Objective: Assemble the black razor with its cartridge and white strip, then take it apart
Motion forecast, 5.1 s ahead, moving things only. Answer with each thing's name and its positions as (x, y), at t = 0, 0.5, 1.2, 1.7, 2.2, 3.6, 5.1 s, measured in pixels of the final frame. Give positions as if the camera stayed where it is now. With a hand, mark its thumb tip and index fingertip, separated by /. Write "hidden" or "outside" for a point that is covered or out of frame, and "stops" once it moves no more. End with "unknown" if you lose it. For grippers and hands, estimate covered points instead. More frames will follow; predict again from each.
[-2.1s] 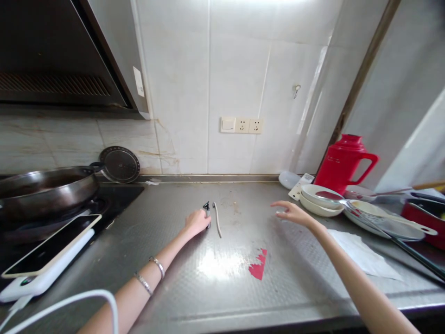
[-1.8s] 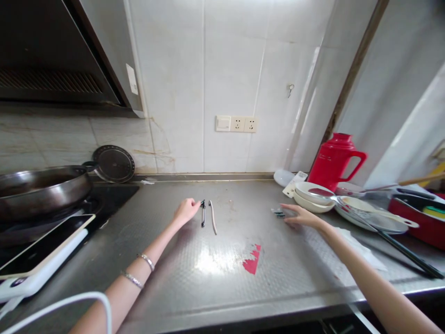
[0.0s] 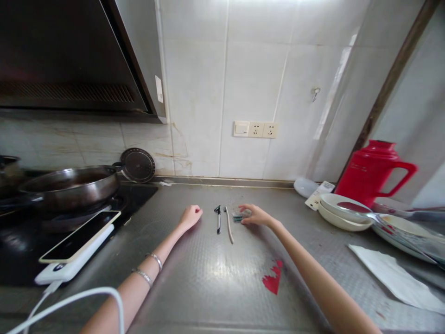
black and silver razor handle: (219, 219) (219, 219) (219, 219) (219, 219) (219, 219) (209, 219) (211, 211)
left hand: (201, 210)/(200, 216) (199, 208)/(198, 213) (196, 210)/(194, 204) (195, 209)/(192, 201) (215, 208)/(211, 211) (214, 207)/(217, 216) (214, 206)/(219, 208)
right hand: (243, 222)/(238, 208) (247, 215)/(245, 207) (267, 216)/(265, 212) (267, 216)/(265, 212) (268, 216)/(265, 212) (268, 216)/(265, 212) (248, 215)/(249, 219)

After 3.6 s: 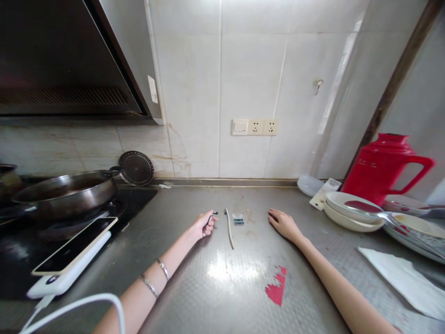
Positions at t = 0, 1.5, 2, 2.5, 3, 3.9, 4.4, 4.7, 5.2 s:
black and silver razor handle: (208, 223) (210, 215) (215, 215) (219, 213) (222, 213) stops
white toothbrush: (229, 228) (229, 228) (230, 224) (252, 198) (246, 203) (246, 206) stops
left hand: (213, 211)/(216, 220) (212, 209)/(219, 211) (220, 210)/(224, 209) (225, 211)/(224, 208) (229, 216)/(227, 211) stops
right hand: (270, 217)/(267, 213) (248, 218)/(250, 222) (230, 226)/(233, 231) (256, 203)/(251, 200) (248, 204)/(243, 204) (247, 208)/(241, 206) stops

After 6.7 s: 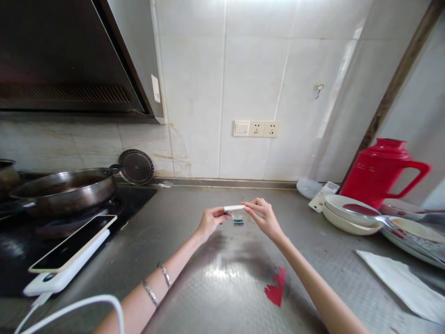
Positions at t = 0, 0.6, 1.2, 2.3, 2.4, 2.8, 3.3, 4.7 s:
white toothbrush: (243, 207) (248, 204) (244, 207) (243, 210) (248, 208) (250, 205) (251, 202) (246, 216)
left hand: (231, 217)/(231, 212) (232, 217)/(232, 210) (230, 217)/(230, 211) (230, 217)/(230, 212) (230, 217)/(230, 212) (230, 217)/(230, 211) (231, 216)/(230, 212) (226, 213)/(224, 218)
right hand: (247, 209)/(241, 204) (249, 207)/(243, 202) (248, 209)/(242, 204) (248, 210)/(242, 206) (249, 210)/(243, 205) (250, 208)/(245, 203) (253, 205)/(248, 200) (246, 222)/(241, 211)

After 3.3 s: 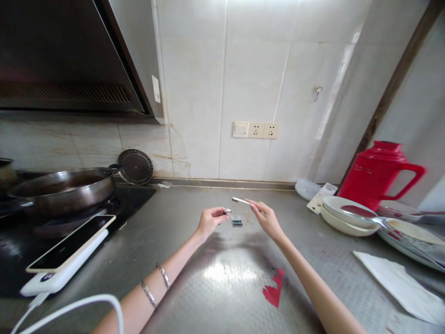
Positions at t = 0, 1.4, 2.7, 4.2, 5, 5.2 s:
white toothbrush: (250, 203) (244, 216) (242, 216) (236, 218) (233, 216) (226, 219)
left hand: (230, 217)/(229, 213) (224, 214)/(223, 219) (226, 213)/(225, 221) (227, 217)/(226, 223) (225, 213)/(225, 220) (223, 212)/(225, 218)
right hand: (252, 206)/(246, 201) (244, 223)/(240, 212) (240, 225)/(241, 211) (235, 227)/(237, 215) (233, 229)/(234, 215) (231, 229)/(230, 215)

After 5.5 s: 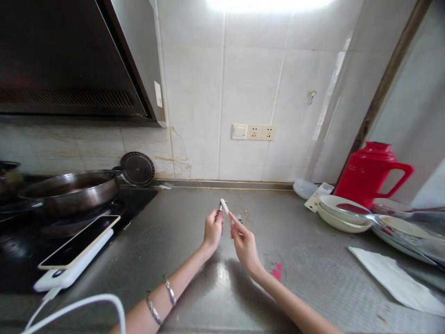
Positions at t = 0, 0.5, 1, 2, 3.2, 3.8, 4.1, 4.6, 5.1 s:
white toothbrush: (229, 215) (238, 211) (234, 214) (235, 214) (237, 222) (245, 203) (252, 193) (248, 203) (245, 206)
right hand: (234, 224)/(232, 212) (237, 223)/(237, 210) (237, 224)/(235, 211) (237, 225)/(235, 213) (239, 225)/(237, 216) (249, 209)/(236, 211) (253, 191)/(253, 206) (250, 200)/(251, 214) (248, 202)/(250, 215)

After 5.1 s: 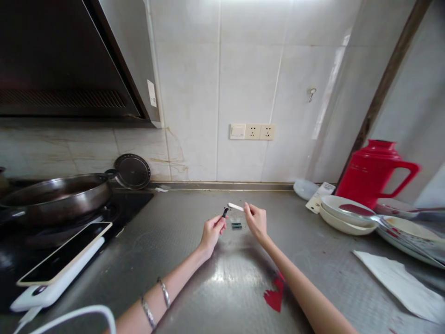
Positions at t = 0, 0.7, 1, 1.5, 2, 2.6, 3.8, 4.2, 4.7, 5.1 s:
black and silver razor handle: (223, 217) (222, 220) (224, 224) (225, 228) (225, 226) (220, 218) (220, 219) (224, 222) (222, 219) (222, 218)
white toothbrush: (244, 210) (245, 211) (248, 210) (243, 212) (249, 211) (252, 204) (245, 210) (242, 213) (251, 211) (251, 211)
left hand: (226, 218)/(229, 218) (226, 218)/(230, 221) (229, 220)/(232, 224) (229, 222)/(232, 227) (229, 220)/(231, 226) (225, 217)/(227, 217) (225, 220)/(228, 222) (227, 222)/(232, 224) (226, 221)/(229, 223) (225, 220)/(229, 221)
right hand: (247, 205)/(250, 219) (247, 206)/(251, 219) (249, 206)/(254, 219) (248, 205)/(252, 217) (251, 205)/(255, 217) (255, 198)/(258, 209) (248, 202)/(253, 213) (248, 203)/(253, 214) (251, 202)/(257, 216) (252, 203)/(257, 216)

